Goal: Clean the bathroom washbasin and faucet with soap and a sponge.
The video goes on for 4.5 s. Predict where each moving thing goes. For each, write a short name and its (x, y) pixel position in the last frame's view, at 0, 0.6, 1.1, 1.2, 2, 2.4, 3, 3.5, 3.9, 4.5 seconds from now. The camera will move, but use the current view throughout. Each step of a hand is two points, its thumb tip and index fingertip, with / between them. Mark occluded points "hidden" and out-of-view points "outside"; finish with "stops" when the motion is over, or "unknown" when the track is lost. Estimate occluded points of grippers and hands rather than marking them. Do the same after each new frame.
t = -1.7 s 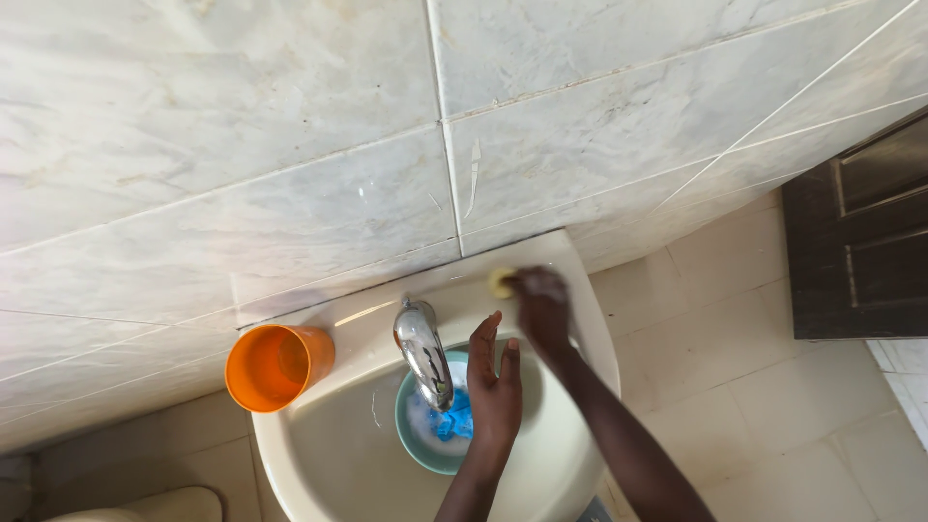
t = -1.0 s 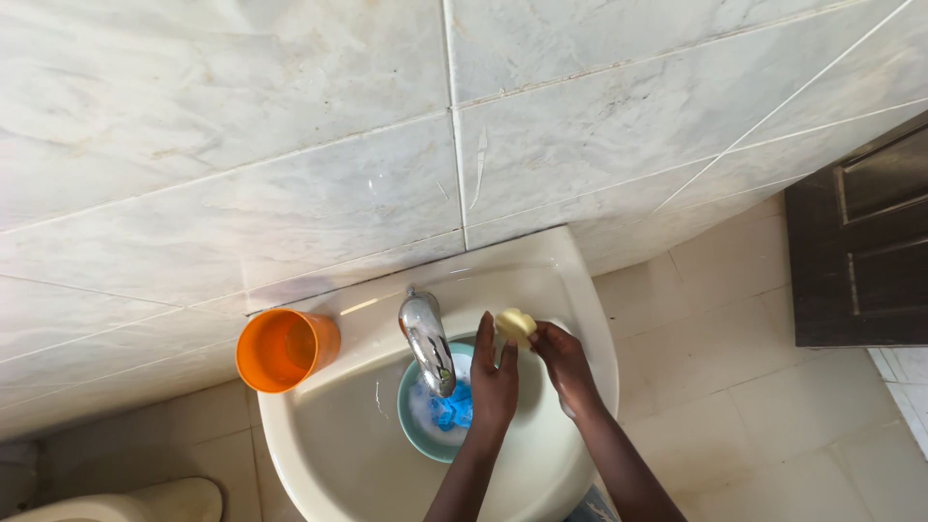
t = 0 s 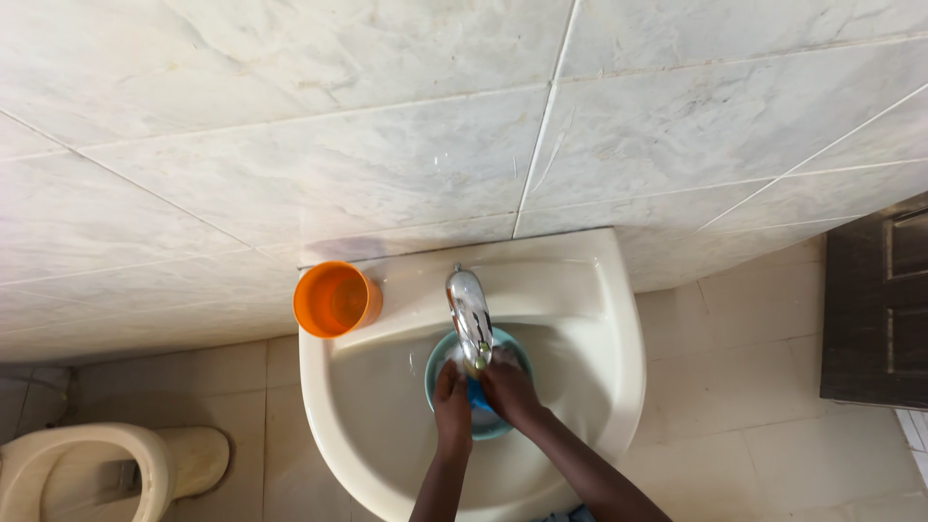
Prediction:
round yellow sponge: (494, 364) (466, 363) (481, 391) (475, 395) (470, 403) (468, 407) (511, 323) (483, 299) (462, 282) (466, 288)
left hand: (460, 378)/(452, 361) (451, 377)/(457, 371) (443, 374)/(463, 376) (441, 374)/(464, 384) (451, 380)/(476, 377) (452, 376)/(486, 374) (447, 329)/(484, 322) (444, 313)/(494, 299) (435, 307)/(493, 297) (431, 303)/(496, 298)
right hand: (488, 373)/(487, 365) (482, 365)/(476, 357) (471, 372)/(461, 360) (467, 375)/(454, 366) (464, 369)/(464, 392) (450, 406)/(459, 400) (500, 334)/(498, 315) (492, 356)/(474, 326) (472, 297)/(450, 273) (475, 300)/(458, 279)

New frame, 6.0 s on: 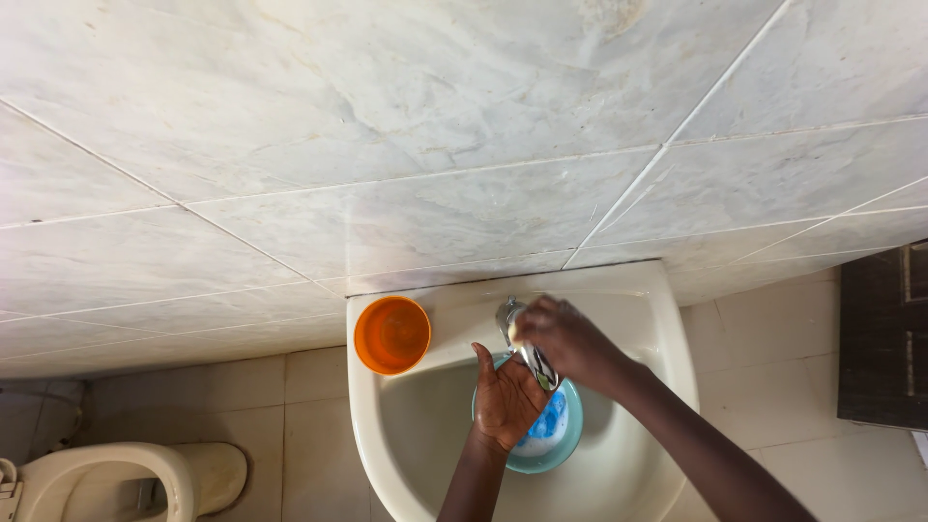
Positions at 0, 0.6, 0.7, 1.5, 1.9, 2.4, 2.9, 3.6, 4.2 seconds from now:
round yellow sponge: (519, 329) (519, 320) (518, 341) (531, 362) (527, 369) (520, 345) (515, 323) (548, 355) (529, 383)
left hand: (473, 342)/(543, 332) (471, 339)/(541, 331) (466, 338)/(535, 333) (473, 338)/(535, 329) (472, 342)/(544, 334) (474, 340)/(543, 333) (475, 340)/(543, 339) (525, 383)/(536, 386) (474, 380)/(499, 384)
right hand: (537, 350)/(518, 344) (538, 332)/(516, 328) (541, 360)/(523, 355) (550, 374)/(533, 369) (547, 384)/(528, 372) (543, 367)/(520, 352) (535, 333)/(514, 324) (555, 353)/(543, 344) (539, 344)/(524, 355)

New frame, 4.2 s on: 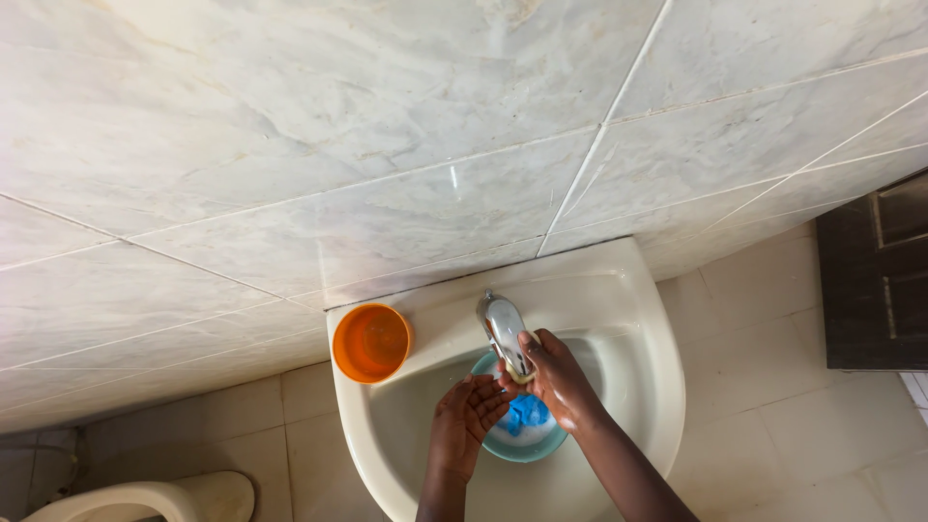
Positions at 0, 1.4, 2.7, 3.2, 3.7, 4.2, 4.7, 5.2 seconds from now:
round yellow sponge: (519, 374) (508, 353) (498, 347) (515, 373) (525, 377) (526, 370) (544, 361) (525, 385)
left hand: (466, 377)/(491, 378) (461, 357)/(506, 357) (480, 369)/(493, 367) (498, 395)/(513, 389) (523, 394)/(530, 400) (537, 403)/(533, 383) (495, 392)/(518, 380) (463, 395)/(488, 389)
right hand: (525, 334)/(512, 347) (532, 371)/(515, 345) (506, 389)/(497, 373) (529, 415)/(512, 401) (545, 417)/(523, 387) (512, 419)/(536, 372) (543, 373)/(545, 344) (535, 363)/(522, 375)

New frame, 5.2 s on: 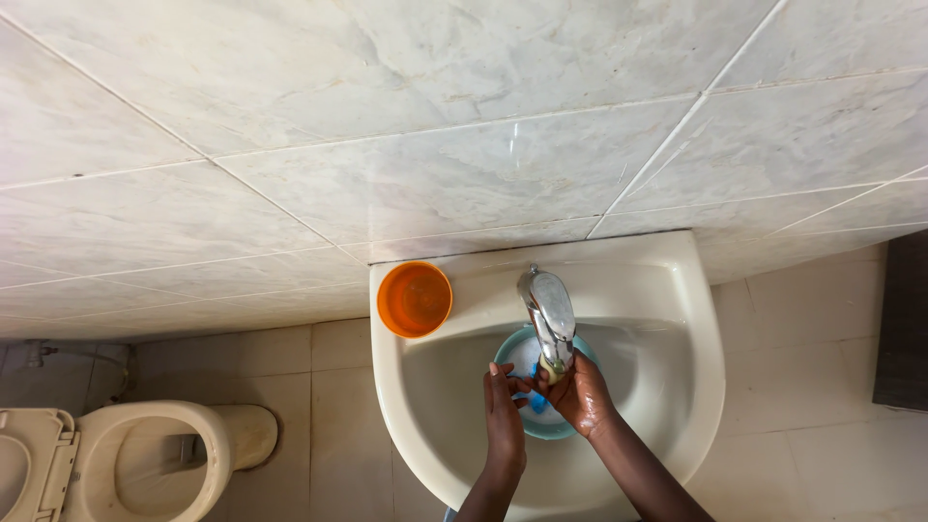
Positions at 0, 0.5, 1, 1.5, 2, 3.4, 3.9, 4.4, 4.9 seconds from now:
round yellow sponge: (552, 368) (565, 382) (588, 400) (590, 407) (599, 325) (542, 361) (556, 371) (527, 376) (554, 383)
left hand: (490, 368)/(514, 367) (497, 367)/(523, 372) (545, 371)/(569, 395) (573, 385)/(591, 400) (526, 355)/(540, 350) (506, 343)/(522, 333) (502, 355)/(529, 357) (504, 359)/(537, 369) (546, 376)/(540, 369)
right hand: (566, 348)/(551, 358) (586, 356)/(559, 378) (608, 377)/(590, 387) (587, 425)/(593, 387) (604, 331)/(609, 313) (565, 354)/(543, 347) (576, 366)/(564, 370) (532, 394)/(529, 381) (578, 383)/(573, 366)

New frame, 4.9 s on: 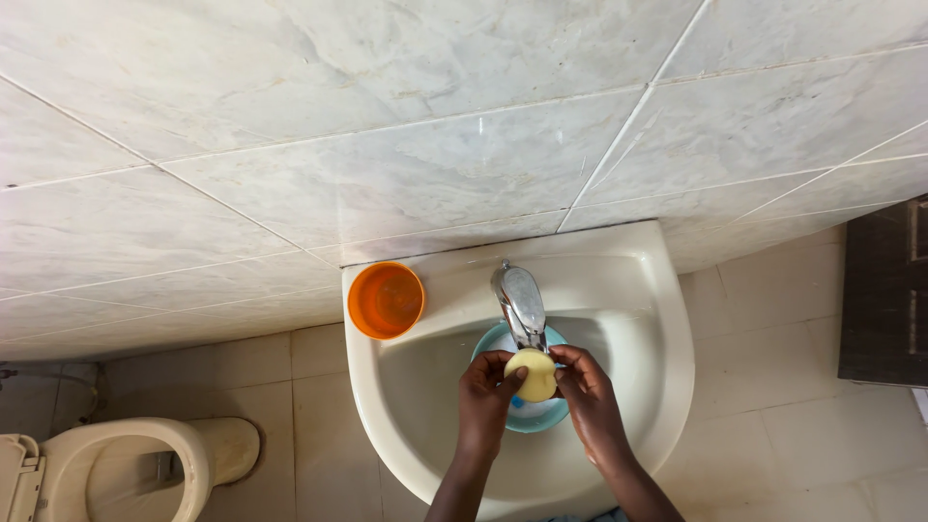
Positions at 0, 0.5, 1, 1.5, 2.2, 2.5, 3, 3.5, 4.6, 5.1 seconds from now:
round yellow sponge: (531, 374) (550, 379) (536, 383) (541, 381) (514, 333) (524, 370) (544, 344) (515, 352) (548, 358) (556, 326)
left hand: (522, 368)/(517, 361) (500, 356)/(516, 378) (520, 363)/(529, 371) (507, 359)/(517, 360) (489, 351)/(494, 349) (497, 352)/(500, 349) (500, 351)/(506, 348) (494, 351)/(500, 346) stops
right hand: (555, 372)/(550, 356) (547, 387)/(541, 382) (544, 390)/(538, 384) (545, 375)/(534, 354) (531, 355)/(523, 323) (554, 387)/(520, 368) (551, 332)/(551, 306) (540, 340)/(520, 333) (562, 355)/(558, 340) (531, 358)/(523, 323)

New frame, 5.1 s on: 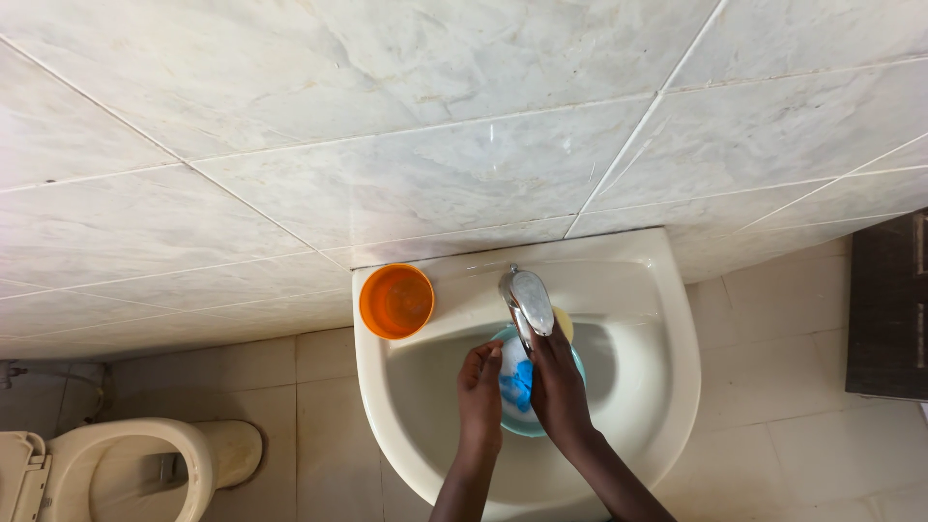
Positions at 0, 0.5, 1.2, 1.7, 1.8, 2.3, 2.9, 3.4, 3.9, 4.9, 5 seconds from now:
round yellow sponge: (560, 326) (542, 338) (516, 355) (515, 317) (515, 300) (557, 305) (536, 335) (515, 281) (535, 337) (575, 358) (583, 357)
left hand: (494, 352)/(503, 344) (498, 350)/(505, 341) (500, 340)/(518, 334) (482, 321)/(525, 316) (474, 316)/(521, 307) (522, 326)/(520, 311) (491, 319)/(505, 307) (483, 321)/(515, 314) (477, 327)/(514, 323) (562, 370)/(554, 348) (573, 366)/(564, 345)
right hand: (535, 358)/(528, 323) (533, 338)/(538, 309) (544, 376)/(517, 352) (526, 339)/(509, 318) (520, 322)/(506, 302) (553, 320)/(549, 312) (546, 312)/(543, 312) (532, 292)/(523, 271) (545, 364)/(525, 352) (602, 347)/(592, 339) (605, 344)/(598, 337)

